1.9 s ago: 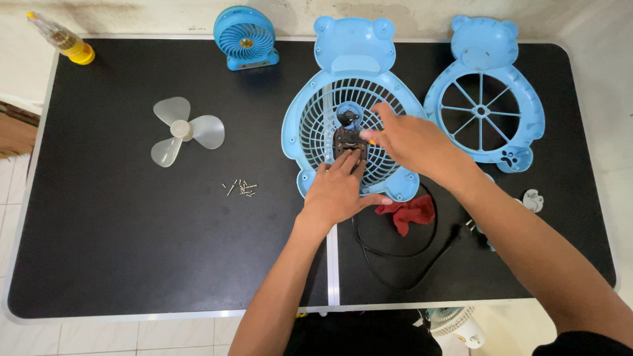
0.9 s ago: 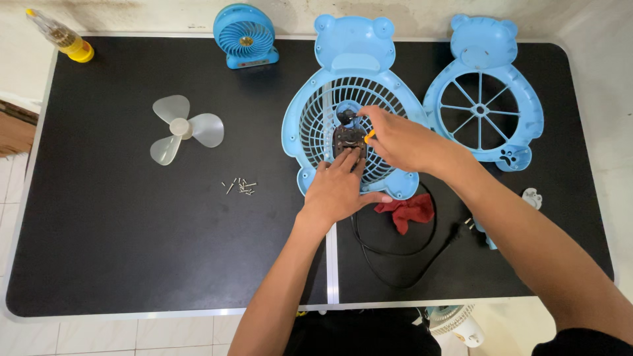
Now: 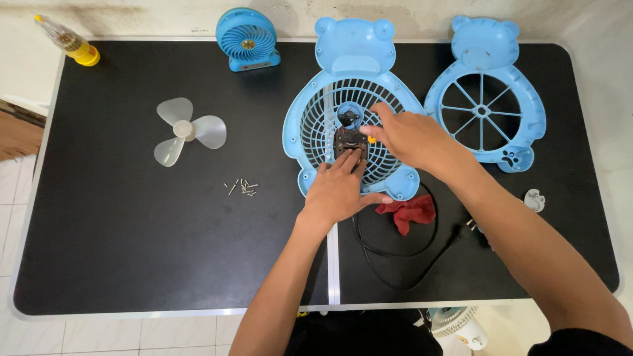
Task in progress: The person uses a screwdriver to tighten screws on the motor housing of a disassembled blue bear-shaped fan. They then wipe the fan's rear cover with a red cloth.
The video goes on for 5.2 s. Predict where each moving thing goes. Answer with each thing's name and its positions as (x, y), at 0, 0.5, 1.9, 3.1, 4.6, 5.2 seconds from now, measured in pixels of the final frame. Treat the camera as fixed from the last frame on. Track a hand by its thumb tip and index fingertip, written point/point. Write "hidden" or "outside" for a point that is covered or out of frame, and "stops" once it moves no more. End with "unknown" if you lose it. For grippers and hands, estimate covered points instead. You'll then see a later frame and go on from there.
yellow and black screwdriver: (373, 138) (334, 148) (372, 114) (379, 127) (383, 129) (381, 133)
right hand: (378, 138)/(387, 120) (360, 157)/(365, 130) (368, 123)/(370, 93) (377, 135)/(382, 110) (383, 129)/(382, 104) (379, 131)/(377, 121)

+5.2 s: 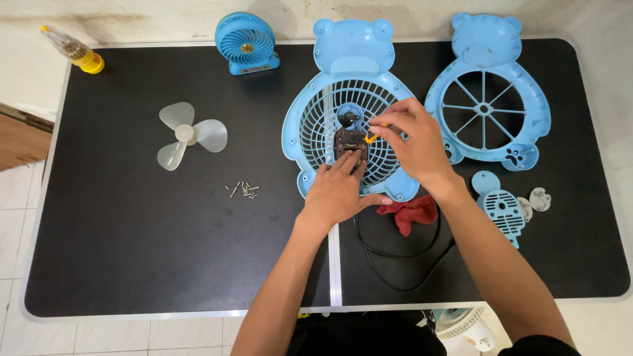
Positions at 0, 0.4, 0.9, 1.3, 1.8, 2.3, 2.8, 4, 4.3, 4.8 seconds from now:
yellow and black screwdriver: (376, 133) (377, 129) (375, 131) (375, 132) (376, 130) (377, 127) (379, 132) (397, 152) (397, 150) (397, 145)
right hand: (374, 130)/(372, 120) (378, 129)/(376, 111) (369, 136)/(373, 124) (371, 132)/(372, 120) (374, 132)/(375, 119) (386, 120)/(378, 108) (374, 132)/(378, 121) (394, 121)/(381, 116) (365, 151)/(372, 146) (366, 144)/(370, 139)

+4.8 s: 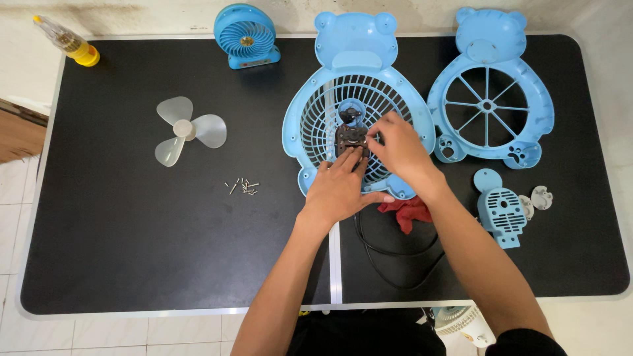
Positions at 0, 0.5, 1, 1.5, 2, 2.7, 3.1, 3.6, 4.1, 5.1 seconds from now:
yellow and black screwdriver: (399, 142) (399, 137) (401, 136) (400, 137) (393, 148) (325, 216) (327, 206) (337, 209) (347, 213) (342, 207)
long silver screw: (368, 138) (376, 135) (371, 140) (366, 145) (360, 151) (305, 225) (308, 212) stops
long silver screw: hidden hidden hidden hidden (349, 150) (291, 213) (301, 210) stops
left hand: (391, 203)/(362, 159) (378, 174)/(365, 156) (335, 142)/(336, 138) (343, 138)/(342, 132) (347, 145)/(343, 144) (291, 206)/(292, 202) (301, 203)/(298, 199) (304, 205)/(301, 200) (299, 202)/(298, 198) (240, 179)/(236, 172)
right hand: (368, 140)/(372, 135) (380, 137)/(384, 133) (383, 134)/(386, 130) (381, 136)/(385, 130) (370, 147)/(373, 141) (309, 220)/(311, 219) (312, 209)/(314, 204) (312, 209)/(315, 197) (342, 220)/(339, 200) (340, 223)/(339, 207)

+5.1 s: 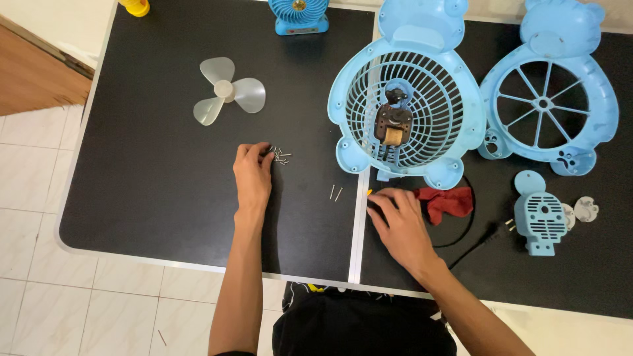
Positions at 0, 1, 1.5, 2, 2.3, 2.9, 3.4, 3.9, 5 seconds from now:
yellow and black screwdriver: (372, 195) (390, 209) stops
silver screw: hidden hidden hidden (314, 127) (350, 132) hidden hidden hidden hidden
silver screw: (285, 155) (284, 158) (289, 158) (343, 190) (428, 145) hidden hidden (411, 132) hidden
left hand: (270, 154)/(267, 146) (264, 155)/(266, 144) (265, 153)/(266, 150) (309, 130)/(308, 121) (378, 124)/(379, 115) (380, 122)/(381, 119) (384, 108)/(385, 101) (382, 103)/(381, 94) (384, 103)/(382, 97)
right hand: (370, 212)/(371, 196) (291, 158)/(292, 156) (297, 162)/(295, 157) (354, 192)/(356, 184) (430, 147)/(433, 144) (421, 130)/(423, 126) (417, 132)/(418, 130) (417, 131)/(419, 128) (411, 131)/(417, 131)

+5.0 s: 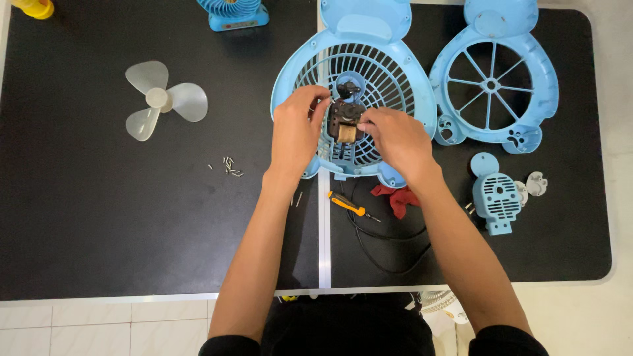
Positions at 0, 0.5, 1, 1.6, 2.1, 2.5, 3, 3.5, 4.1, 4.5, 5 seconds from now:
yellow and black screwdriver: (351, 206) (351, 206) (351, 206) (351, 206) (339, 201) (359, 215) (394, 114) (391, 113) (381, 115) (383, 110) (376, 120)
left hand: (329, 101)/(326, 94) (330, 105)/(329, 97) (332, 106)/(332, 97) (334, 108)/(334, 99) (350, 153)/(354, 147) (336, 157)/(350, 145) stops
right hand: (361, 126)/(366, 126) (363, 127)/(365, 126) (363, 124)/(367, 123) (366, 117)/(372, 113) (340, 215)/(335, 191) (356, 226)/(352, 201) (393, 120)/(404, 98) (389, 119)/(400, 97) (384, 117)/(382, 94) (379, 119)/(373, 107) (370, 122)/(380, 110)

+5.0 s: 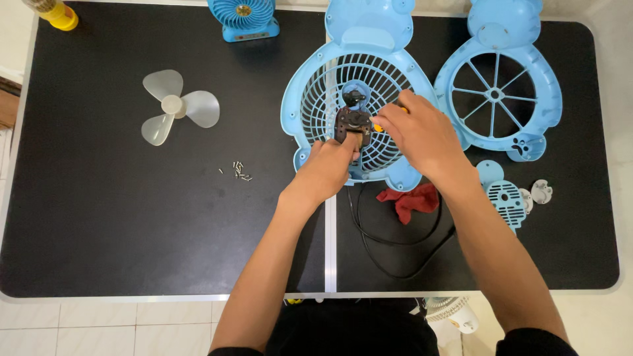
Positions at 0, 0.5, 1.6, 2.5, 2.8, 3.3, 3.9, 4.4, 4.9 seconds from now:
yellow and black screwdriver: (381, 126) (381, 126) (381, 124) (376, 129) (374, 127) (374, 127) (401, 130) (395, 211) (380, 209)
silver screw: hidden hidden hidden hidden hidden hidden (381, 139) (365, 210) (367, 201)
left hand: (346, 161)/(353, 150) (351, 154)/(352, 149) (346, 160)/(353, 150) (355, 151)/(351, 147) (338, 140)/(339, 130) (323, 147)/(325, 136) (332, 160)/(325, 150) (348, 212)/(352, 205) (341, 207)/(339, 201)
right hand: (375, 126)/(384, 115) (377, 134)/(389, 119) (362, 129)/(377, 119) (368, 136)/(377, 127) (367, 136)/(377, 129) (366, 134)/(378, 130) (384, 137)/(388, 133) (374, 219)/(375, 209) (370, 212)/(374, 202)

